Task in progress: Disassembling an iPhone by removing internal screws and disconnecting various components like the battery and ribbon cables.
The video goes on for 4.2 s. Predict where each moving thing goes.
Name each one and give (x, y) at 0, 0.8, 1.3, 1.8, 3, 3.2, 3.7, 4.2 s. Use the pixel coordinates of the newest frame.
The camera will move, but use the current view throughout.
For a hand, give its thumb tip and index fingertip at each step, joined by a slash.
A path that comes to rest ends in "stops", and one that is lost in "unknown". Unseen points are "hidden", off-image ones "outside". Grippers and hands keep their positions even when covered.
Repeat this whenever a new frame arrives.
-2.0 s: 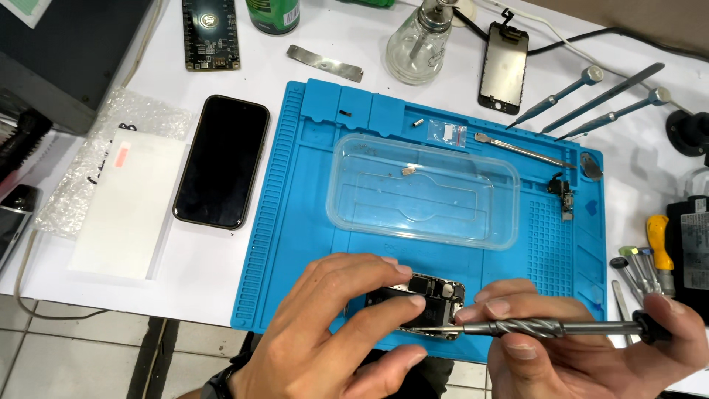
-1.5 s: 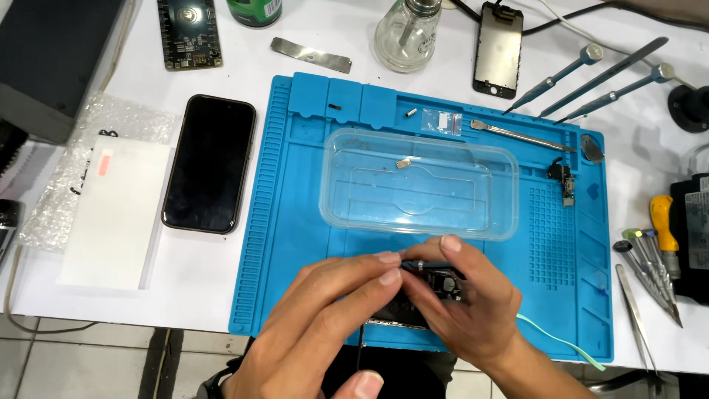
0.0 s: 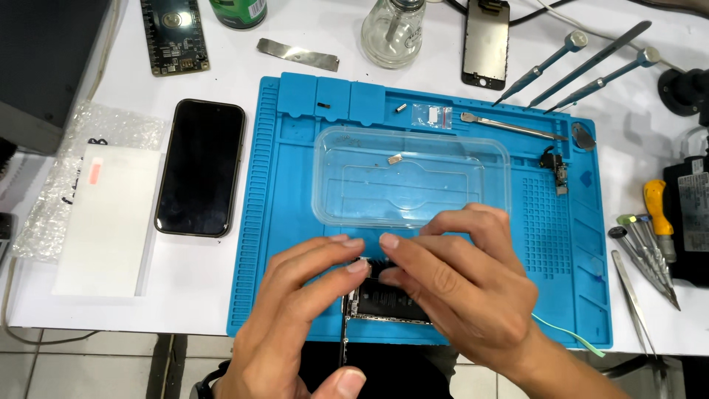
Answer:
opened iPhone with exposed battery: (397, 294) (398, 316) (412, 320) (415, 294) (395, 273) (396, 272) (396, 278) (394, 281)
silver precision screwdriver with black cap: hidden hidden (521, 256) (544, 225) (533, 219) stops
left hand: (352, 370)/(362, 267) (353, 383)/(360, 266) (356, 381)/(366, 269) (380, 338)/(357, 238) (377, 306)/(367, 244) (377, 310)/(366, 244) (375, 315)/(363, 245) (372, 318)/(361, 245)
right hand: (382, 262)/(390, 240) (383, 269)/(393, 251) (509, 260)/(603, 203) (532, 241)/(552, 199) (403, 171)/(407, 163) (401, 170)/(412, 169) (410, 176)/(418, 181) (429, 179)/(434, 186)

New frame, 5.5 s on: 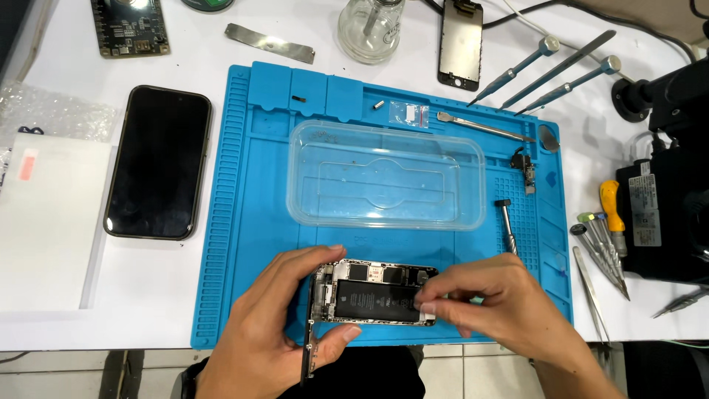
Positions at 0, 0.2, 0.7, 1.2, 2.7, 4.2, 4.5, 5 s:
opened iPhone with exposed battery: (374, 293) (374, 294) (373, 292) (372, 290) (388, 285) (406, 291) stops
silver precision screwdriver with black cap: (510, 237) (510, 237) (510, 237) (510, 237) (581, 221) (502, 285) (493, 284) (492, 285)
small metal connector bracket: hidden (417, 287) (404, 276) (404, 270) hidden hidden hidden hidden
left hand: (355, 326)/(339, 251) (355, 327)/(338, 253) (355, 327)/(339, 253) (355, 327)/(339, 251) (383, 336)/(350, 253) (384, 326)/(398, 323) (383, 331)/(396, 321) (385, 334)/(395, 319)
right hand: (425, 306)/(422, 307) (426, 292)/(419, 294) (410, 281)/(407, 277) (413, 300)/(405, 281) (560, 234)/(631, 166) (482, 283)/(551, 265) (472, 284)/(536, 260) (473, 285)/(535, 261)

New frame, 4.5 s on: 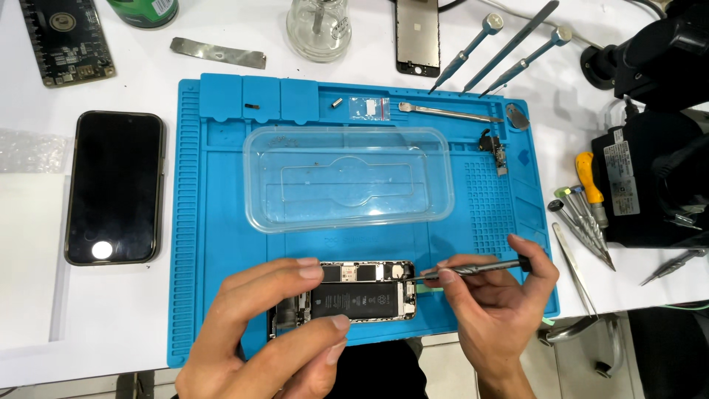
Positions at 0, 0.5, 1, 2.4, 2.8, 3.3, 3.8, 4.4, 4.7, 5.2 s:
opened iPhone with exposed battery: (357, 292) (356, 292) (356, 292) (359, 292) (357, 294) (340, 306) (331, 310) stops
silver precision screwdriver with black cap: (468, 269) (467, 270) (470, 270) (464, 262) (474, 265) (465, 297) (453, 297) (456, 304) (459, 306) (449, 300)
left hand: (331, 333)/(349, 321) (332, 336)/(349, 319) (329, 335)/(347, 320) (330, 339)/(347, 321) (331, 339)/(348, 323) (363, 345)/(351, 316) (351, 334)/(345, 331) (344, 332)/(341, 336) stops
right hand: (446, 272)/(505, 241) (448, 272)/(505, 242) (449, 271)/(510, 243) (448, 263)/(502, 231) (457, 266)/(512, 233) (458, 296)/(526, 250) (445, 296)/(516, 246) (451, 300)/(523, 258) (450, 301)/(523, 261) (442, 298)/(514, 249)

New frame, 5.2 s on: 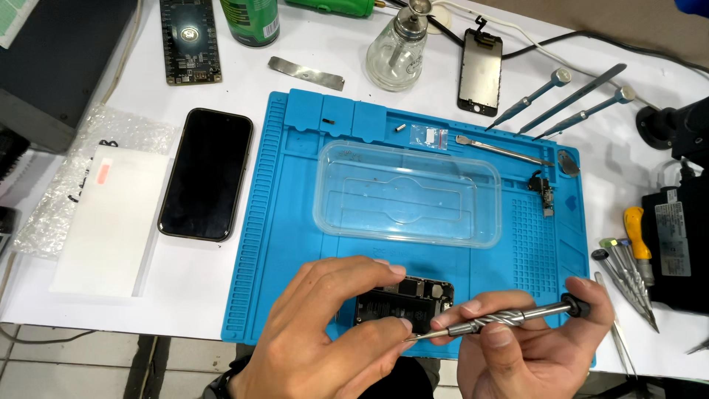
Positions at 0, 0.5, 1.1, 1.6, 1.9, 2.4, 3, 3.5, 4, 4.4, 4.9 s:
silver precision screwdriver with black cap: (501, 319) (531, 308) (495, 304) (489, 305) (487, 305) (488, 306) (483, 307) stops
right hand: (493, 317)/(567, 283) (498, 297)/(599, 306) (463, 293)/(538, 294) (458, 292)/(532, 293) (456, 294)/(526, 298) (458, 294)/(531, 299) (454, 294)/(527, 304) (453, 297)/(528, 305) (450, 300)/(523, 310) (454, 299)/(527, 311) (452, 300)/(521, 309)

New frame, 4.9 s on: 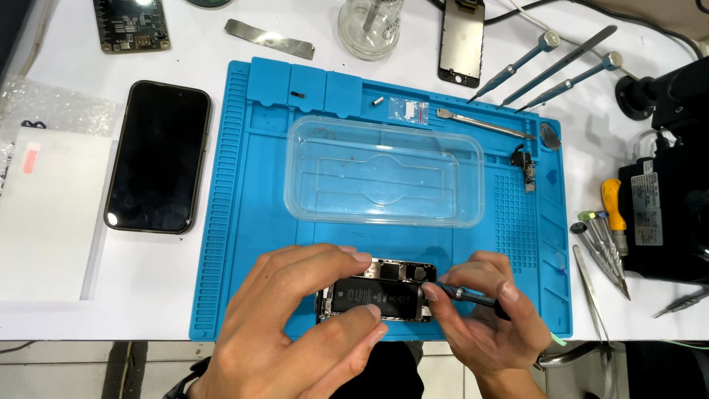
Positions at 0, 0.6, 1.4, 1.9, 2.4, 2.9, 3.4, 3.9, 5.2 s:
opened iPhone with exposed battery: (377, 289) (377, 291) (376, 292) (374, 297) (367, 300) (365, 298) (367, 301) (368, 298) (380, 289)
silver precision screwdriver with black cap: (459, 293) (447, 285) (445, 293) (469, 304) (478, 361) (462, 360) (460, 361) (507, 303) (447, 273)
left hand: (386, 322)/(372, 316) (384, 325)/(372, 314) (382, 321)/(373, 313) (383, 324)/(367, 316) (379, 325)/(362, 320) (366, 319)/(361, 320) (367, 318)/(358, 323) (369, 334)/(379, 285) (341, 359)/(380, 274)
right hand: (432, 283)/(504, 294) (453, 288)/(474, 265) (459, 290)/(466, 277) (447, 308)/(545, 293) (483, 367)/(472, 327) (476, 367)/(457, 330) (472, 372)/(456, 331) (482, 291)/(596, 303) (446, 285)/(471, 255)

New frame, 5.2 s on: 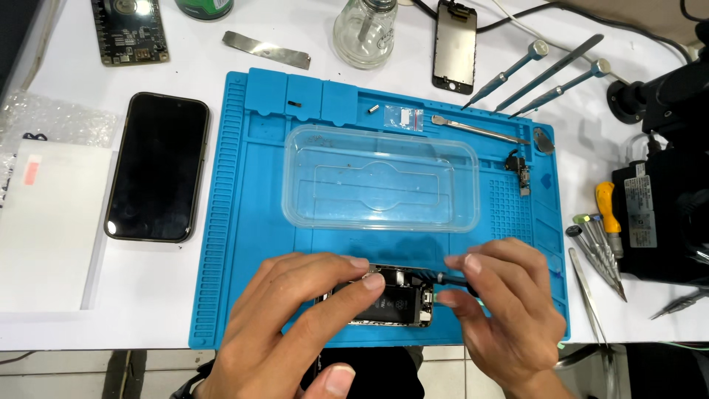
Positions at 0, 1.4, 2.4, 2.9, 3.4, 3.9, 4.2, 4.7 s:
opened iPhone with exposed battery: (377, 295) (384, 291) (416, 300) (412, 321) (395, 328) (386, 321) (391, 317) (389, 313)
silver precision screwdriver with black cap: (443, 278) (460, 295) (466, 293) (573, 212) (578, 228) stops
mint green cable: (445, 305) (445, 305) (445, 305) (445, 305) (445, 305) (496, 325) (498, 321) (492, 318)
left hand: (338, 365)/(376, 280) (347, 363)/(383, 286) (369, 353)/(391, 280) (364, 363)/(367, 273) outside/(352, 270) outside/(315, 253) outside/(319, 248) (358, 377)/(346, 259)
right hand: (443, 290)/(466, 260) (439, 298)/(507, 286) (432, 300)/(506, 272) (565, 222)/(571, 204) (509, 279)/(510, 276) (455, 290)/(464, 315) (467, 287)/(465, 315) (484, 323)/(481, 307)

